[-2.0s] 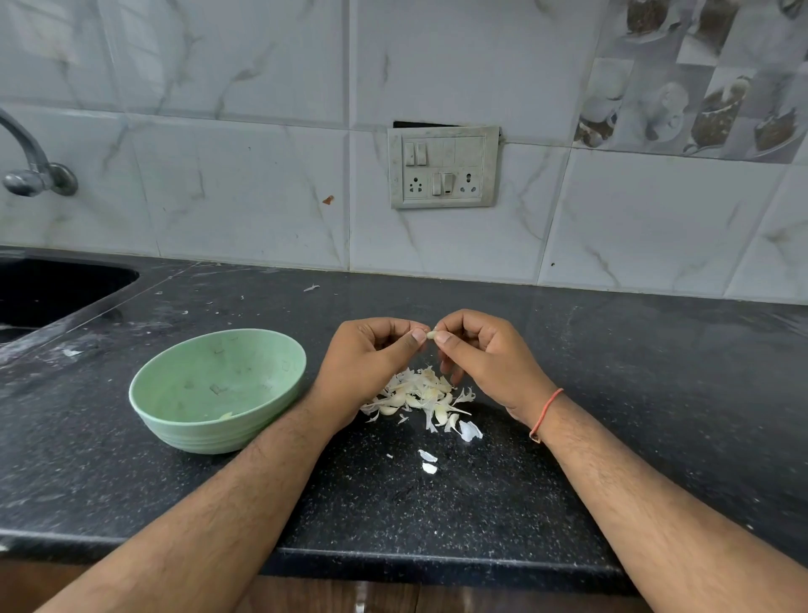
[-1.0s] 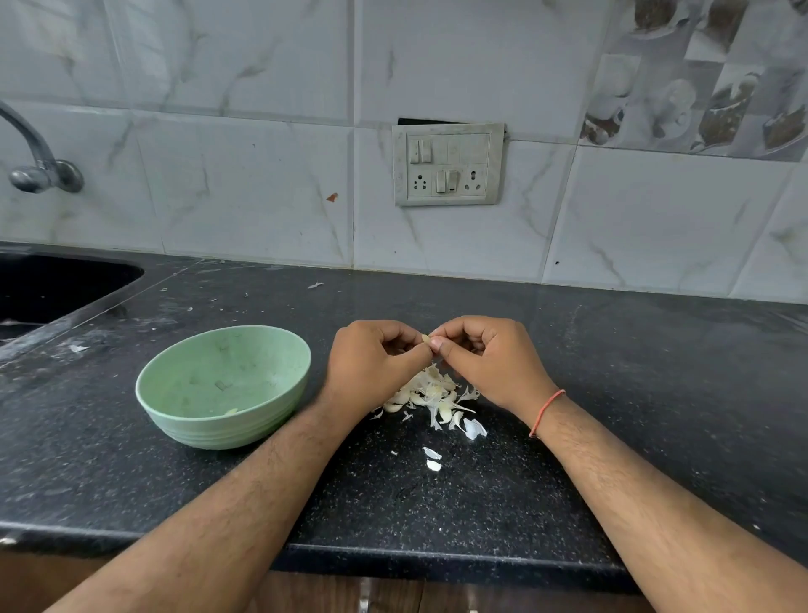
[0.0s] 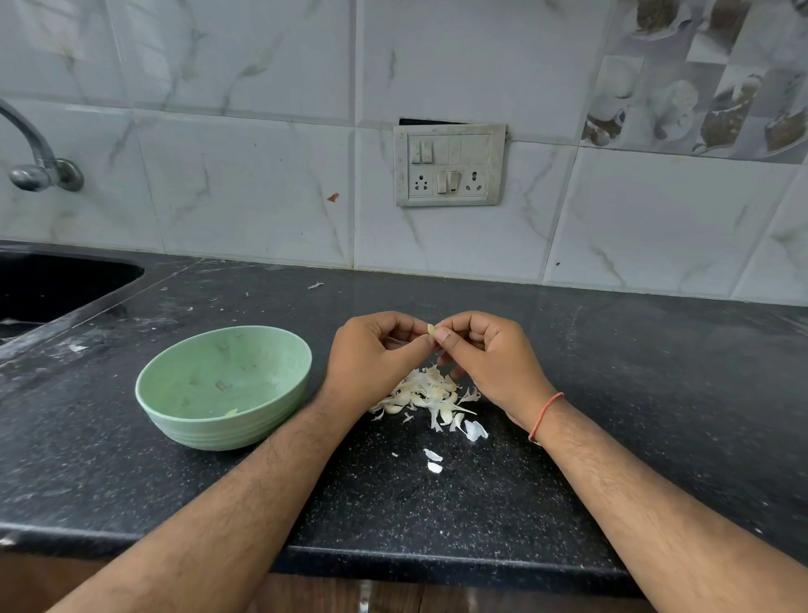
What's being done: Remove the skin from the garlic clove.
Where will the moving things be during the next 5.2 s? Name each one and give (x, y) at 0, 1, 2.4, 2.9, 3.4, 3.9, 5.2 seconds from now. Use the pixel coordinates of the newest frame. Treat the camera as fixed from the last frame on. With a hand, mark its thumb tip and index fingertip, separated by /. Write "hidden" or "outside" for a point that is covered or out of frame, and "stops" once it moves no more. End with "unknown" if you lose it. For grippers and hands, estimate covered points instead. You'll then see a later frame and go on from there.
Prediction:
slender garlic clove: (431, 330) (434, 339) (435, 334) (442, 348) (438, 344) (432, 333) (433, 342)
left hand: (431, 337)/(430, 332) (431, 349)/(431, 348) (413, 317)/(427, 336) (434, 349)/(442, 342) (432, 347)/(437, 347) (426, 333)/(431, 331) (428, 341)/(431, 346)
right hand: (443, 335)/(438, 335) (438, 334)/(437, 344) (441, 340)/(440, 347) (440, 351)/(443, 358) (446, 348)/(447, 362) (432, 343)/(442, 341) (456, 331)/(457, 336)

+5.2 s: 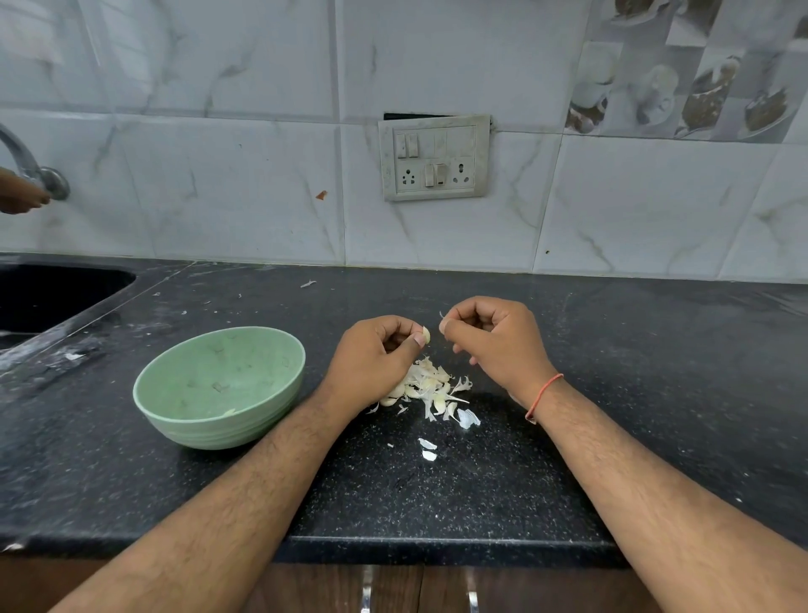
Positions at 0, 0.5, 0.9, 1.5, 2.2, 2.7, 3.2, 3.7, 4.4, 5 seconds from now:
slender garlic clove: (424, 335) (428, 328) (436, 331) (457, 342) (441, 342) (437, 336) (435, 333) (429, 335) stops
left hand: (419, 334)/(423, 338) (421, 329)/(425, 330) (426, 336)/(433, 332) (451, 344)/(455, 332) (436, 354)/(434, 329) (429, 346)/(425, 321) (425, 341)/(426, 314) (425, 345)/(423, 318) stops
right hand: (446, 323)/(448, 328) (456, 359)/(449, 358) (438, 339)/(440, 334) (464, 349)/(468, 348) (451, 345)/(448, 347) (444, 343)/(443, 339) (446, 338)/(440, 343) (439, 339)/(436, 342) (435, 338)/(432, 341) (433, 337)/(430, 340)

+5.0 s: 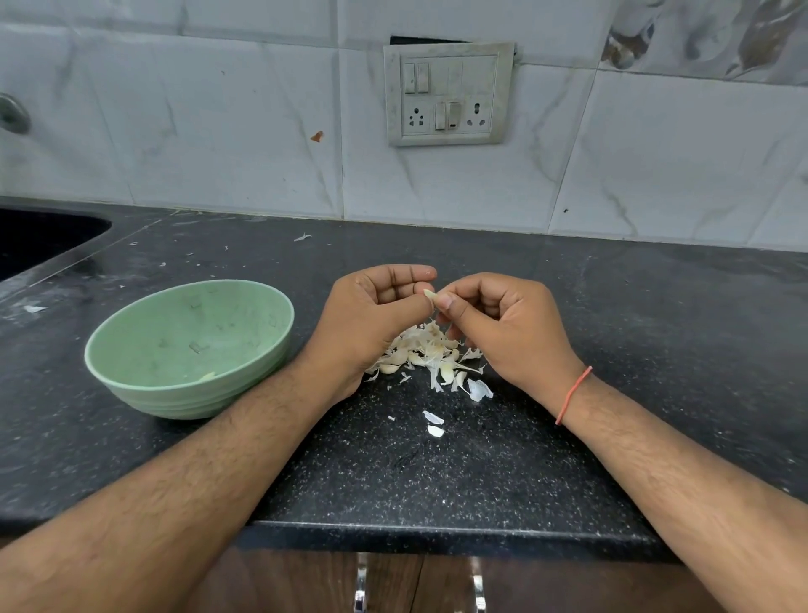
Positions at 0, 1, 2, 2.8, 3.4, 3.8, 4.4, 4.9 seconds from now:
slender garlic clove: (431, 296) (436, 289) (448, 248) (311, 318) (214, 368) stops
left hand: (430, 306)/(431, 278) (432, 302)/(428, 280) (445, 254)/(446, 253) (232, 296)/(244, 297) (413, 313)/(436, 301) (414, 315)/(434, 307) (434, 331)/(451, 328) (448, 331)/(450, 330)
right hand: (442, 297)/(439, 301) (449, 292)/(445, 296) (459, 257)/(454, 261) (317, 285)/(301, 285) (442, 377)/(445, 363) (445, 376)/(448, 369) (448, 341)/(454, 334) (450, 333)/(454, 326)

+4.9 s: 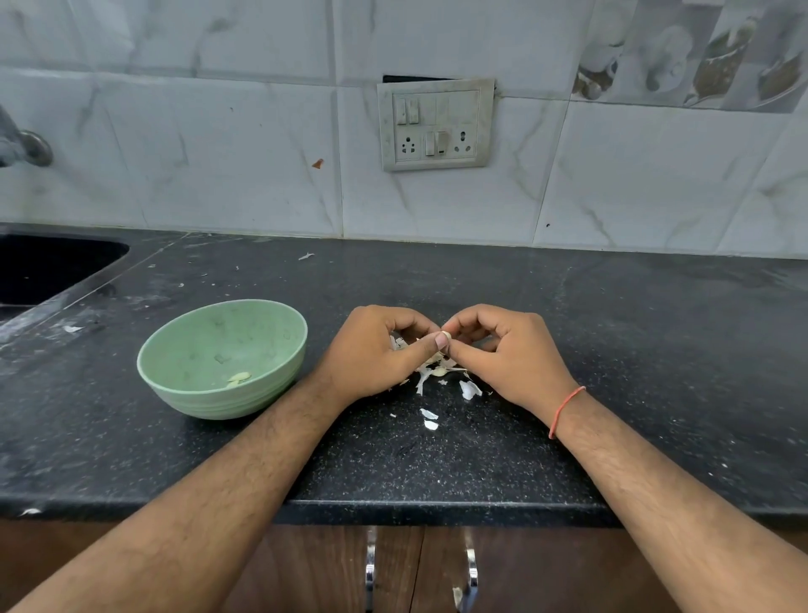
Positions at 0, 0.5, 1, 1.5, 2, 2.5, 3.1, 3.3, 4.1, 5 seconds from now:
plump garlic clove: (444, 336) (440, 332) (443, 322) (438, 318) (433, 314) (433, 316) (433, 313) (435, 314) (437, 312) (435, 307)
left hand: (440, 340)/(442, 338) (434, 328)/(433, 333) (431, 328)/(443, 326) (424, 321)/(430, 315) (434, 323)/(433, 302) (429, 320)/(424, 298) (429, 317)/(426, 289) (432, 317)/(427, 291) (418, 310)/(427, 288) (426, 315)/(423, 288)
right hand: (442, 341)/(445, 335) (441, 353)/(437, 329) (449, 327)/(449, 317) (492, 355)/(493, 357) (444, 324)/(438, 317) (442, 330)/(438, 320) (444, 321)/(433, 323) (443, 319)/(434, 327) (445, 315)/(439, 323) (443, 319)/(442, 306)

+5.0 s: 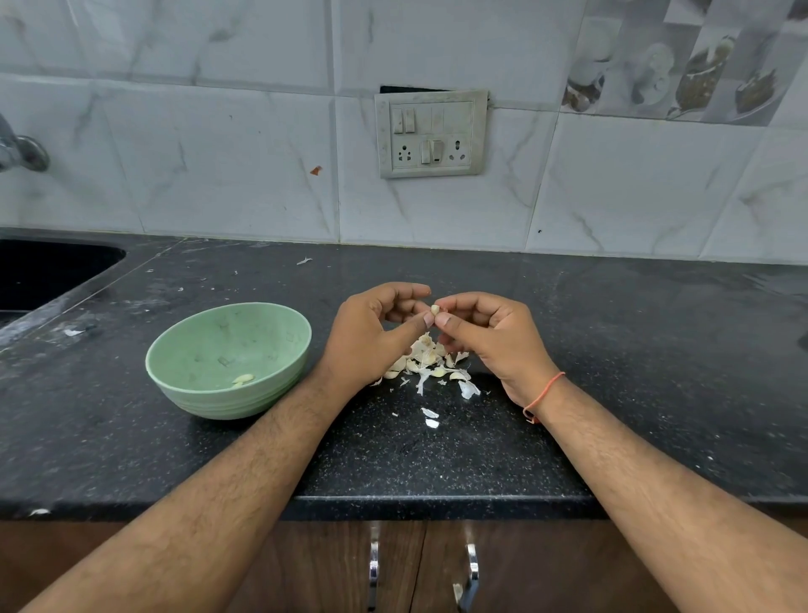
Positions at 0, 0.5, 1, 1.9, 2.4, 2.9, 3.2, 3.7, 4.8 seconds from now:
plump garlic clove: (434, 310) (436, 313) (431, 322) (429, 321) (435, 321) (436, 317) (432, 323) (427, 325) (432, 319)
left hand: (426, 317)/(423, 291) (428, 320)/(426, 289) (426, 330)/(427, 296) (424, 331)/(425, 305) (421, 327)/(423, 302) (423, 318)/(425, 303) (431, 317)/(428, 320) (423, 313)/(423, 325) (427, 310)/(429, 312)
right hand: (442, 321)/(440, 309) (443, 318)/(444, 308) (432, 329)/(433, 314) (434, 326)/(436, 316) (440, 321)/(441, 315) (436, 330)/(436, 310) (433, 333)/(436, 301) (427, 330)/(428, 333) (431, 329)/(433, 315)

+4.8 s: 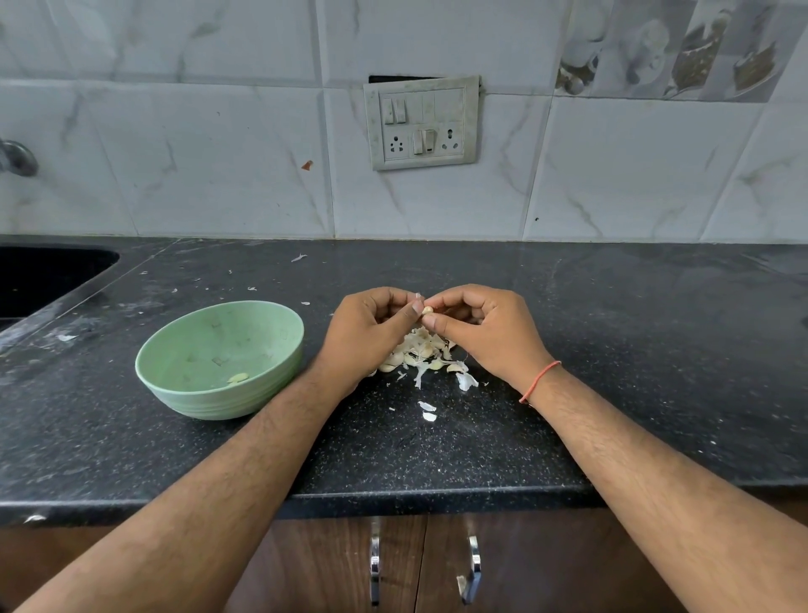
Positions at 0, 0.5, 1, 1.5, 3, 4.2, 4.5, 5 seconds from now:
left hand: (421, 302)/(423, 304) (421, 312)/(422, 315) (419, 320)/(418, 321) (425, 320)/(425, 310) (414, 320)/(422, 314) (421, 309)/(424, 321) (428, 320)/(429, 315) (426, 320)/(426, 316)
right hand: (427, 321)/(427, 307) (432, 320)/(429, 303) (430, 325)/(427, 309) (433, 318)/(430, 303) (435, 314)/(434, 319) (440, 312)/(442, 317) (432, 317)/(434, 308) (433, 319)/(426, 307)

